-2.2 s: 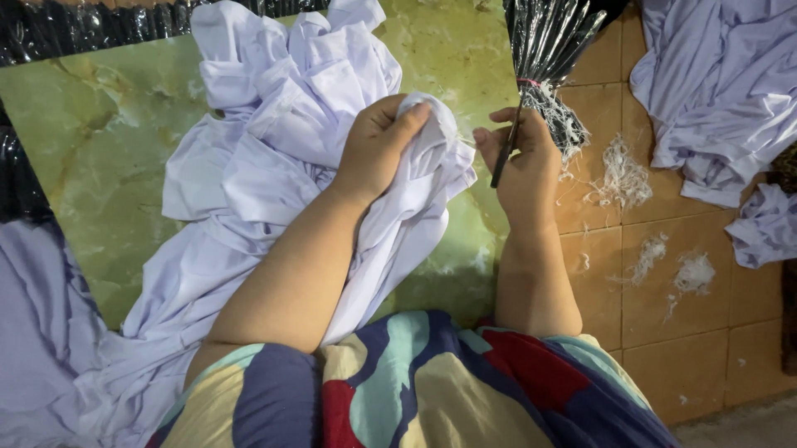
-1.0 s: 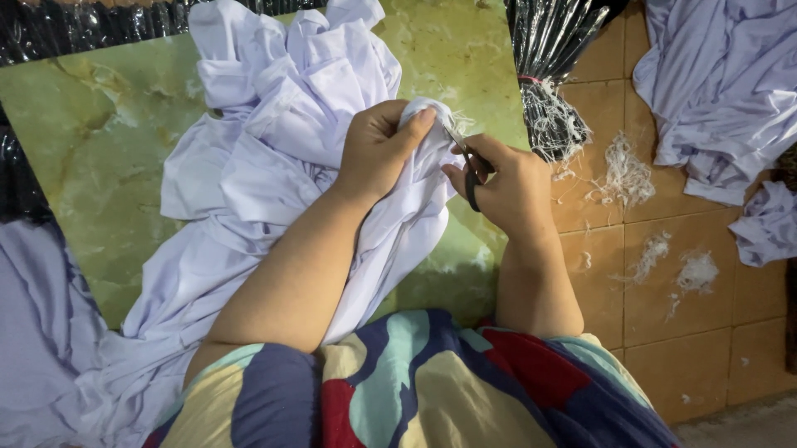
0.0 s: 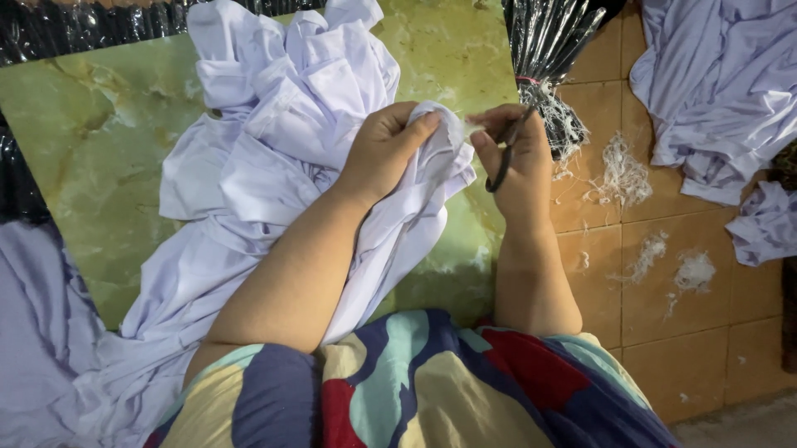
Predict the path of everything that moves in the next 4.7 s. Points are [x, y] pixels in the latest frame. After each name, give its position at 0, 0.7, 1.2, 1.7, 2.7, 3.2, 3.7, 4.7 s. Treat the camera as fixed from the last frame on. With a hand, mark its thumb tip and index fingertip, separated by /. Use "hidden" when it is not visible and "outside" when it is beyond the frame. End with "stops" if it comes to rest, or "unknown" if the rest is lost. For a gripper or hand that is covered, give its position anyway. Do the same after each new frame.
black-handled scissors: [511, 142] [537, 135] [535, 133] [472, 158] [536, 125] [527, 140] [517, 126] [545, 126]
left hand: [436, 111]/[424, 142] [446, 143]/[438, 143] [430, 134]/[405, 151] [428, 125]/[390, 150] [421, 122]/[398, 138] [441, 151]/[414, 170] [414, 128]/[392, 140] [460, 144]/[457, 133]
right hand: [465, 135]/[488, 117] [475, 135]/[502, 129] [493, 119]/[520, 109] [446, 174]/[456, 158] [501, 110]/[519, 93] [465, 153]/[489, 133] [477, 122]/[494, 113] [495, 109]/[526, 113]

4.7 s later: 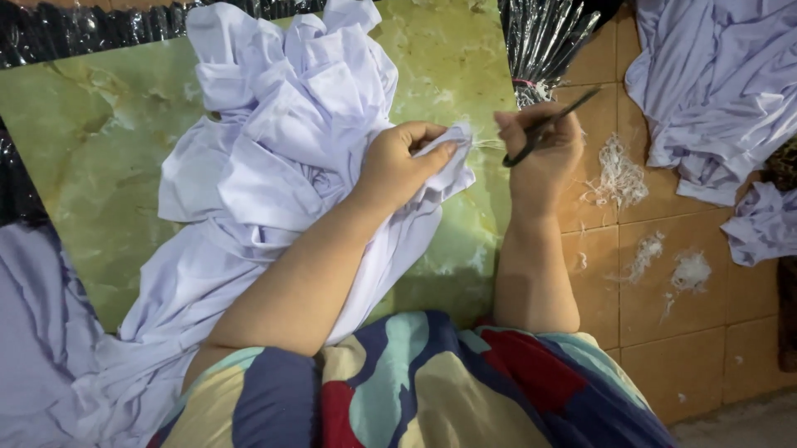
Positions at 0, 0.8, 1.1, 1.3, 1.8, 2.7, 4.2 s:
black-handled scissors: [540, 127] [535, 129] [511, 156] [518, 148] [481, 163] [469, 153] [491, 163]
left hand: [457, 146]/[453, 135] [448, 139]/[447, 139] [462, 157]/[461, 145] [459, 162]/[459, 153] [431, 116]/[431, 109] [441, 127]/[438, 127] [431, 119]/[437, 118]
right hand: [491, 110]/[522, 114] [509, 114]/[533, 104] [457, 146]/[486, 126] [459, 145]/[487, 134] [449, 167]/[464, 144] [447, 163]/[457, 141] [457, 154]/[476, 138]

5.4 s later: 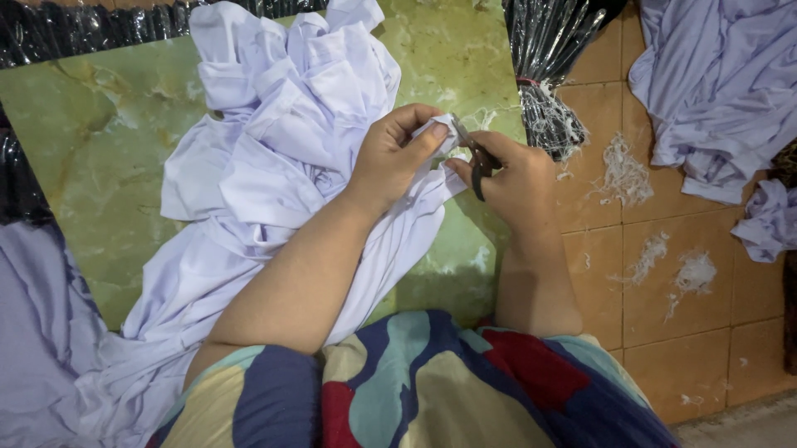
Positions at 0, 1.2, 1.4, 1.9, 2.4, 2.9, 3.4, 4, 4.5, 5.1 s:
black-handled scissors: [474, 152] [544, 138] [521, 147] [521, 153] [548, 137] [480, 158] [471, 163] [467, 163] [546, 129] [487, 128]
left hand: [442, 126]/[448, 123] [450, 150]/[431, 152] [447, 155]/[425, 161] [457, 162]/[464, 134] [444, 142]/[443, 141] [417, 123]/[398, 129] [423, 134]/[412, 133] [424, 139]/[420, 139] [369, 98]/[355, 75] [428, 157]/[429, 159]
right hand: [452, 163]/[465, 142] [487, 146]/[512, 125] [461, 163]/[491, 136] [462, 148]/[494, 142] [497, 120]/[525, 124] [451, 173]/[463, 151] [445, 179]/[453, 156] [444, 179]/[452, 156] [509, 118]/[529, 107] [482, 122]/[466, 113]

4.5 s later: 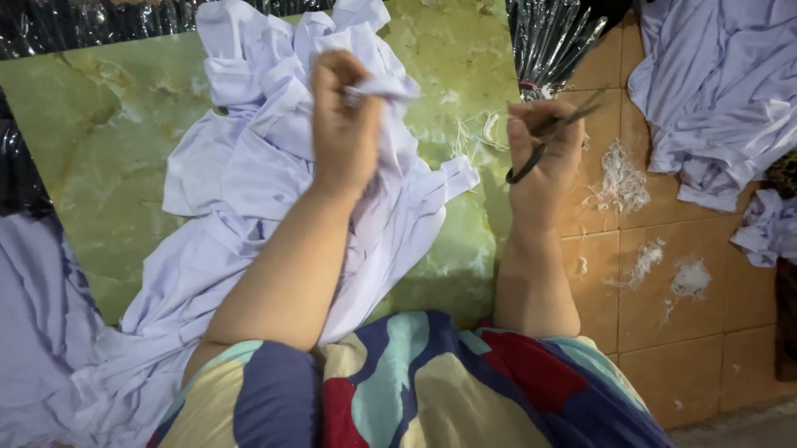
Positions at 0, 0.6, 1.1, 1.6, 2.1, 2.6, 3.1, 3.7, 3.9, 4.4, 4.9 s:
black-handled scissors: [549, 132] [490, 131] [508, 121] [514, 133] [547, 131] [550, 137] [572, 136] [556, 135] [491, 164] [473, 152] [471, 153]
left hand: [375, 98]/[362, 75] [431, 158]/[432, 160] [450, 190]/[436, 183] [438, 155]/[445, 141] [445, 139]/[456, 114] [467, 144]/[474, 142] [469, 150]/[466, 150] [459, 135]/[454, 134] [443, 118]/[438, 116] [449, 133]/[445, 129] [444, 136]/[440, 135]
right hand: [513, 121]/[533, 111] [486, 124]/[470, 116] [505, 115]/[495, 104] [467, 139]/[489, 116] [494, 134]/[524, 125] [494, 127]/[529, 126] [526, 117]/[558, 123] [517, 119]/[543, 118] [462, 161]/[476, 141] [456, 167]/[466, 144] [460, 169]/[470, 144]

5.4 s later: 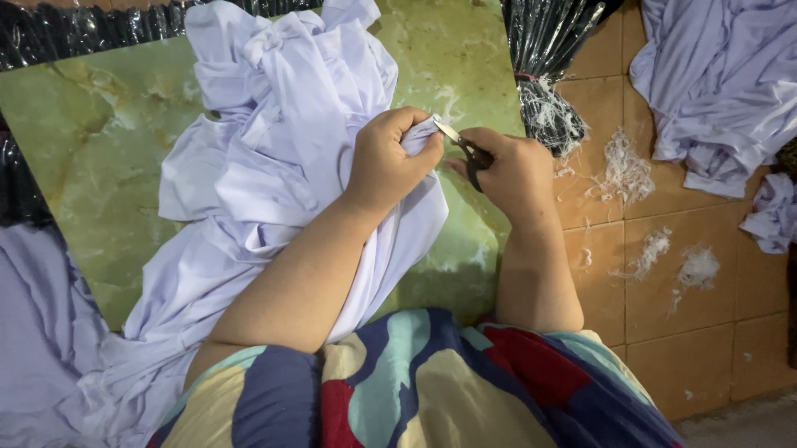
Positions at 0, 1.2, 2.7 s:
black-handled scissors: [466, 147] [519, 144] [467, 149]
left hand: [439, 135]/[431, 133] [463, 152]/[463, 144] [444, 127]/[442, 129]
right hand: [454, 165]/[462, 138] [465, 145]/[494, 131] [446, 166]/[457, 144]

